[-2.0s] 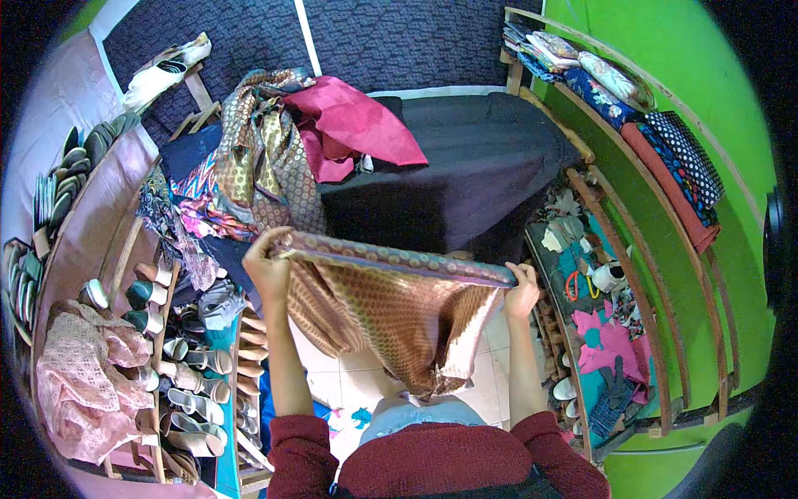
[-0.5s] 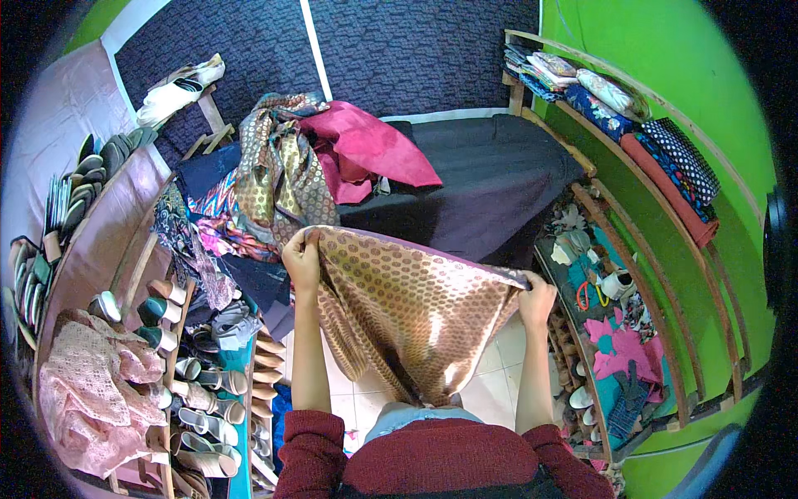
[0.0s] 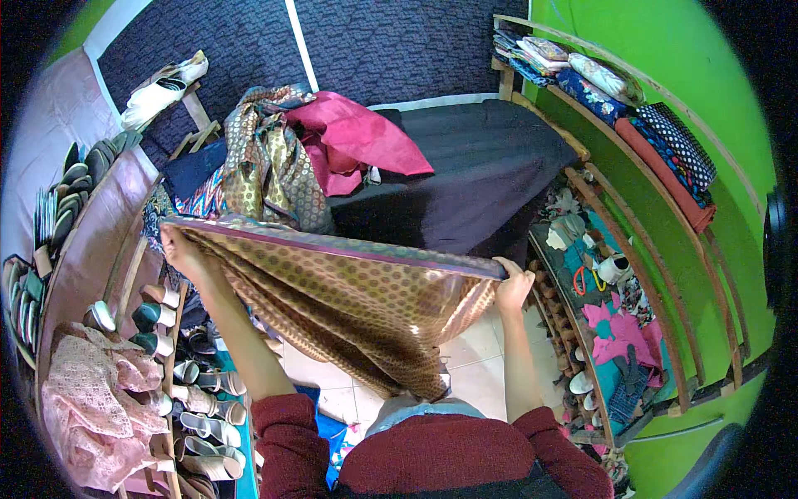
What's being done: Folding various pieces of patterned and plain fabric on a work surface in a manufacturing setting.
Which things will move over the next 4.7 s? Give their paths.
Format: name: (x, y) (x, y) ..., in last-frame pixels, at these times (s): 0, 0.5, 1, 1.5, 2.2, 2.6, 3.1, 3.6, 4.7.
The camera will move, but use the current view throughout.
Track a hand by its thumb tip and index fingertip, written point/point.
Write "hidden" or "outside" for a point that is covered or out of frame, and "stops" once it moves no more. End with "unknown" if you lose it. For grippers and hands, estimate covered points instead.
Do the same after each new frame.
brown and gold patterned satin fabric: (362, 293) (363, 305) (415, 328) (411, 308) (444, 297) (438, 302) (403, 357) (419, 345) (436, 392)
left hand: (169, 225)/(176, 219) (144, 262)/(148, 255) (410, 277)/(387, 234) (391, 243)/(387, 235) (471, 349)/(442, 344) (397, 308)/(397, 307) (415, 315)/(407, 310) (359, 360)/(359, 340) (431, 430)/(430, 406)
right hand: (500, 273)/(498, 260) (554, 244)/(547, 229) (474, 239)/(462, 220) (463, 302)/(460, 302) (472, 202)/(454, 202) (545, 197)/(536, 204) (426, 315)/(417, 295) (527, 291)/(529, 284) (475, 409)/(466, 400)

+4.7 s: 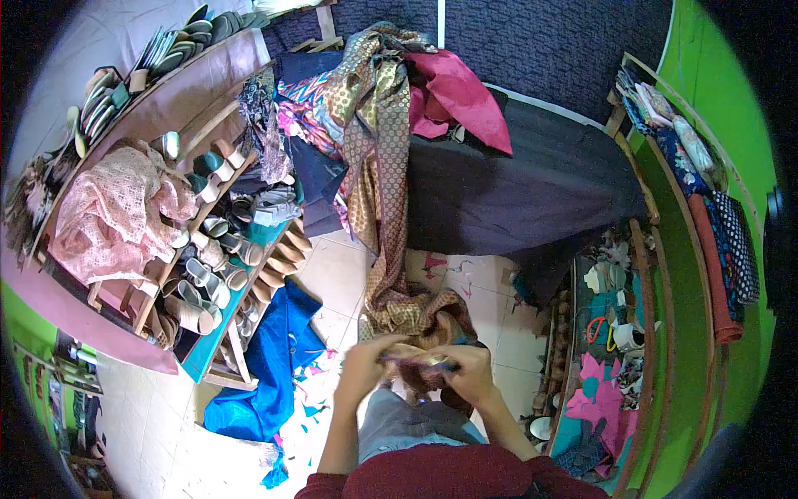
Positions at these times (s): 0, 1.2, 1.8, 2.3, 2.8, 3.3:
brown and gold patterned satin fabric: (414, 327) (324, 336) (280, 330) (281, 328) (276, 320) (274, 328)
left hand: (390, 360)/(401, 337) (287, 293)/(290, 273) (189, 315)/(165, 283) (242, 290)/(244, 280) (248, 317)/(230, 276) (207, 313)/(210, 301)
right hand: (438, 364)/(435, 349) (323, 280)/(311, 262) (341, 290)/(331, 274) (310, 305)/(300, 291) (305, 304)/(305, 291) (317, 312)/(309, 298)

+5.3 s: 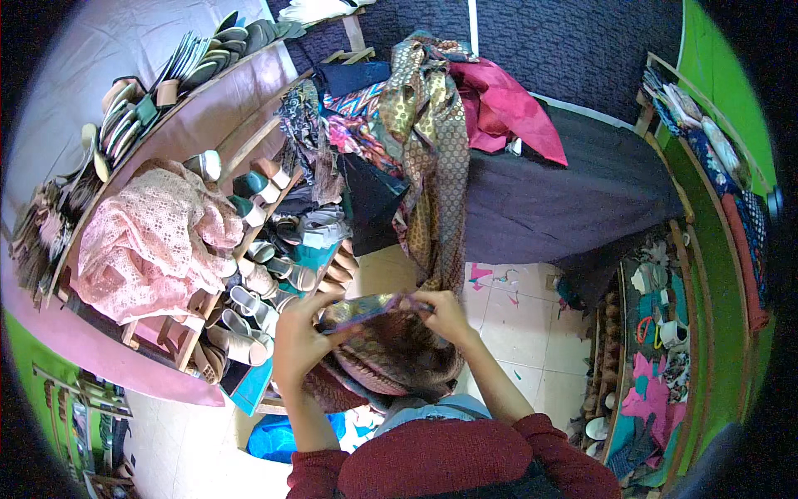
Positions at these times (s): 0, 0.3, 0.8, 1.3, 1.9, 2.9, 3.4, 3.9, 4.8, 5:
brown and gold patterned satin fabric: (389, 349) (404, 347) (395, 312) (422, 280) (473, 266) (413, 268) (440, 244) (396, 251) (408, 215) (402, 211)
left hand: (354, 335)/(337, 298) (392, 307)/(395, 278) (349, 272)/(318, 228) (379, 246)/(384, 223) (460, 254)/(439, 234) (319, 276)/(301, 269) (415, 229)/(407, 215) (298, 274)/(291, 262) (335, 277)/(329, 262) (366, 249)/(327, 212)
right hand: (421, 315)/(409, 299) (416, 294)/(409, 282) (426, 276)/(421, 265) (439, 272)/(439, 262) (450, 244)/(452, 233) (454, 252)/(452, 239) (423, 216)/(413, 203) (440, 194)/(427, 189) (445, 172)/(439, 162) (431, 163)/(423, 156)

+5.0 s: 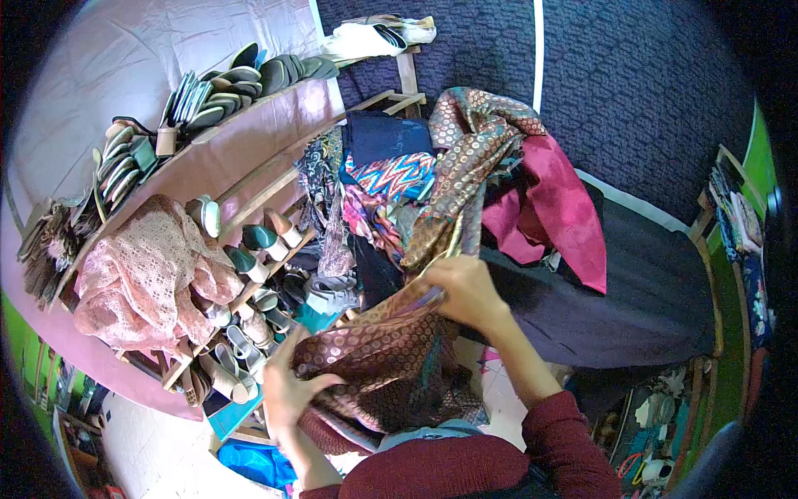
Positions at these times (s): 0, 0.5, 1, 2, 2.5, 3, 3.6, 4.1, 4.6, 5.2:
brown and gold patterned satin fabric: (389, 349) (394, 357) (384, 380) (349, 406) (373, 445) (332, 469) (345, 463) (393, 469) (409, 434) (428, 469)
left hand: (340, 378)/(308, 329) (314, 399)/(303, 397) (348, 395)/(314, 351) (214, 394)/(203, 382) (350, 432)/(346, 425) (272, 458)/(268, 454) (275, 424)/(251, 395) (373, 424)/(379, 415) (356, 401)/(339, 355) (437, 438)/(449, 426)
right hand: (442, 296)/(433, 287) (420, 309)/(406, 303) (389, 341)/(391, 336) (385, 389)/(382, 380) (366, 438)/(366, 414) (351, 448)/(354, 434) (432, 424)/(427, 412) (439, 430)/(447, 421) (535, 411)/(532, 396) (481, 432)/(481, 421)

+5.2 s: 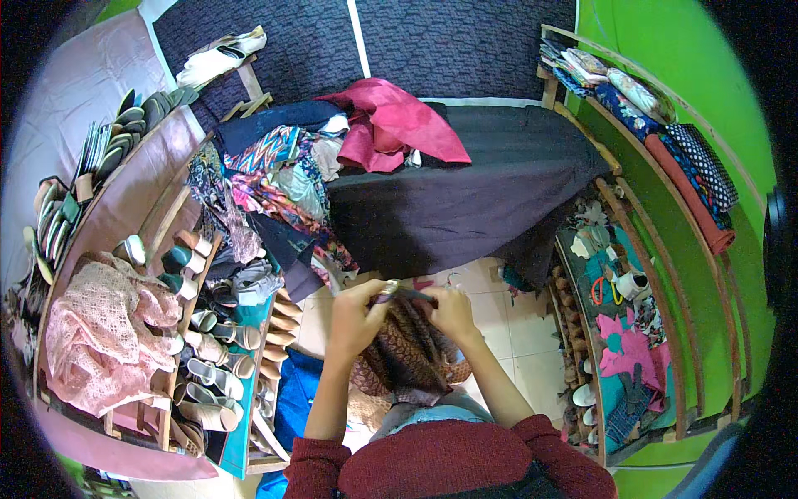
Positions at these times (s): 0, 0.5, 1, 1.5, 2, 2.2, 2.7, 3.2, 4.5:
brown and gold patterned satin fabric: (405, 349) (404, 353) (422, 346) (438, 329) (408, 364) (407, 363) (375, 370) (373, 372) (312, 370)
left hand: (383, 298)/(386, 283) (334, 349)/(334, 324) (415, 323)/(420, 292) (388, 303)/(397, 301) (385, 300)/(395, 294) (369, 310)/(366, 284) (352, 339)/(340, 321) (356, 320)/(348, 278) (166, 359)/(163, 359)
right hand: (429, 302)/(422, 293) (497, 271)/(493, 262) (491, 289)/(475, 301) (501, 280)/(494, 280) (414, 314)/(400, 302) (456, 265)/(453, 257) (398, 332)/(395, 327) (384, 330)/(380, 318) (386, 295)/(377, 286)

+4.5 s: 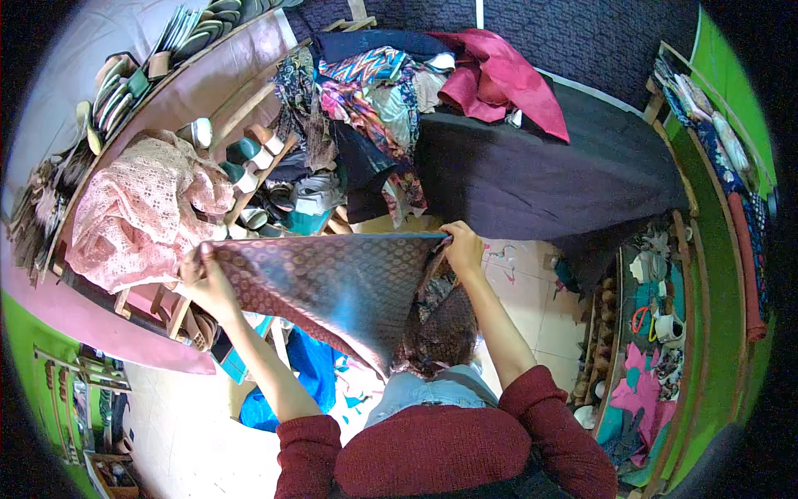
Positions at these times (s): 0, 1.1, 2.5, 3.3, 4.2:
brown and gold patterned satin fabric: (355, 293) (419, 314) (430, 313) (446, 318) (485, 182)
left hand: (204, 245)/(201, 245) (293, 244)/(290, 231) (431, 239)/(439, 227) (481, 255)/(481, 248) outside
right hand: (451, 241)/(445, 229) (560, 220)/(542, 236) (458, 247)/(456, 247) (487, 265)/(487, 250) (571, 238)/(571, 229)

